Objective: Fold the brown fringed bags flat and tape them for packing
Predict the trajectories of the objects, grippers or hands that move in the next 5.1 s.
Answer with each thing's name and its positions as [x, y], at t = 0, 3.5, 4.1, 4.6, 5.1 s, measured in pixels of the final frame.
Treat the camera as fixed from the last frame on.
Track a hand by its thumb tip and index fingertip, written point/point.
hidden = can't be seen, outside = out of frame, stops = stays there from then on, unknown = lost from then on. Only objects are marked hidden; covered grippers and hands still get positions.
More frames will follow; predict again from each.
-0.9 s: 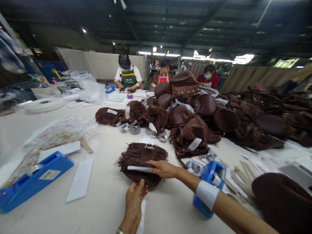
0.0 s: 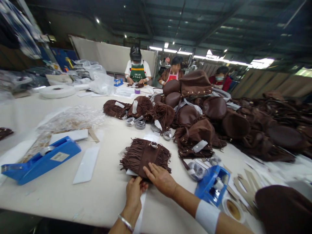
brown fringed bag: [146, 159] [141, 161] [139, 162] [142, 162] [139, 159]
white foam pad: [133, 173] hidden hidden [148, 195] [148, 195]
left hand: [144, 176]/[142, 177] [152, 183]/[151, 169] [137, 183]/[140, 177] [121, 172]/[128, 169] [116, 183]/[121, 174]
right hand: [152, 177]/[145, 169] [132, 140]/[133, 140] [128, 148]/[126, 149] [123, 155]/[119, 157] [125, 150]/[127, 157]

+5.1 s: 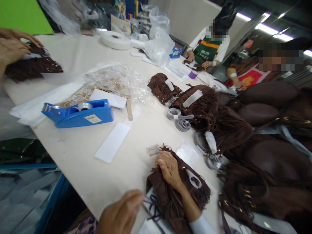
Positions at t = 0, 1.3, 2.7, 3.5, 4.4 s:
brown fringed bag: [176, 192] [174, 193] [179, 193] [181, 198] [188, 202]
left hand: [136, 204]/[145, 193] [144, 181]/[146, 185] [170, 230]/[175, 224] [162, 222]/[174, 223] [177, 219]/[171, 211]
right hand: [162, 161]/[158, 168] [155, 159]/[155, 165] [152, 160]/[154, 162] outside outside/[236, 226]

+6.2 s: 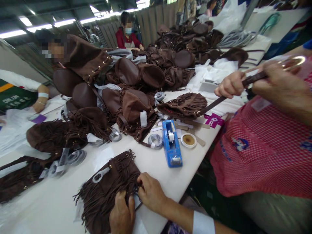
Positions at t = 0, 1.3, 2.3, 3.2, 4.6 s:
brown fringed bag: [108, 192] [111, 191] [109, 196] [116, 189] [114, 192]
left hand: [129, 196]/[126, 191] [124, 207]/[130, 200] [125, 208]/[132, 201] [126, 211]/[133, 204] [130, 207]/[131, 200]
right hand: [143, 190]/[138, 185] [130, 162]/[134, 160] [141, 191]/[138, 190] [139, 194]/[144, 194] [144, 204]/[150, 201]

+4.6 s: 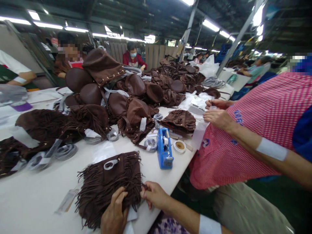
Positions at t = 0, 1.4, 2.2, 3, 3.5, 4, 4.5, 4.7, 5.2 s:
brown fringed bag: [110, 186] [110, 189] [103, 191] [102, 189] [104, 189] [104, 189] [106, 189] [104, 189] [107, 188]
left hand: [123, 202]/[125, 195] [120, 209]/[128, 204] [119, 201]/[129, 187] [119, 200]/[124, 185] [122, 198]/[123, 189] [121, 199]/[122, 190] [121, 199]/[123, 190] [122, 198]/[122, 191] [124, 199]/[132, 182]
right hand: [139, 198]/[143, 197] [139, 208]/[132, 185] [138, 191]/[136, 186] [152, 186]/[149, 184] [136, 187]/[132, 187] [140, 191]/[135, 182] [141, 192]/[137, 191] [141, 191]/[135, 187] [137, 190]/[133, 188]

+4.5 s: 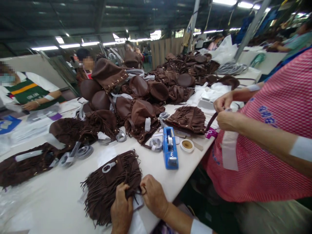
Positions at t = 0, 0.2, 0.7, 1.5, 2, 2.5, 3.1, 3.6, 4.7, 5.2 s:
brown fringed bag: [112, 185] [111, 185] [114, 184] [116, 181] [119, 179] [118, 175] [118, 179] [116, 183] [111, 186] [112, 186]
white foam pad: [137, 202] [137, 202] [137, 202] [137, 202] [137, 202] [137, 202] [137, 202] [137, 202] [126, 215] [127, 214]
left hand: [127, 194]/[128, 187] [127, 194]/[127, 187] [129, 194]/[136, 179] [127, 198]/[140, 181] [128, 197]/[141, 183] [122, 196]/[131, 182] [127, 198]/[135, 183] [130, 198]/[138, 180] [127, 204]/[130, 177] [128, 208]/[135, 182]
right hand: [144, 189]/[140, 188] [144, 188]/[138, 184] [142, 187]/[137, 185] [125, 153]/[131, 153] [128, 151]/[132, 150] [135, 173]/[137, 173] [137, 165]/[142, 163] [136, 167]/[137, 158] [138, 210]/[139, 198] [139, 200]/[142, 192]

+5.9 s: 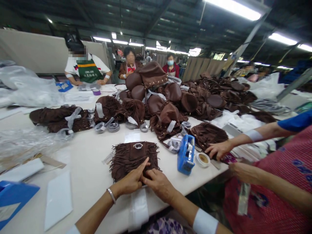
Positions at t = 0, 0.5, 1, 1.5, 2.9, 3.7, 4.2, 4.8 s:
white foam pad: [145, 185] [137, 187] stops
left hand: [139, 184]/[148, 159] [135, 176]/[143, 161] [110, 162]/[109, 156] [133, 175]/[141, 165] [132, 173]/[133, 159] [137, 182]/[139, 168] [135, 194]/[137, 175] [147, 212]/[146, 196]
right hand: [146, 182]/[141, 178] [148, 181]/[139, 173] [150, 180]/[142, 171] [148, 179]/[142, 171] [134, 178]/[131, 169] [144, 189]/[140, 170] stops

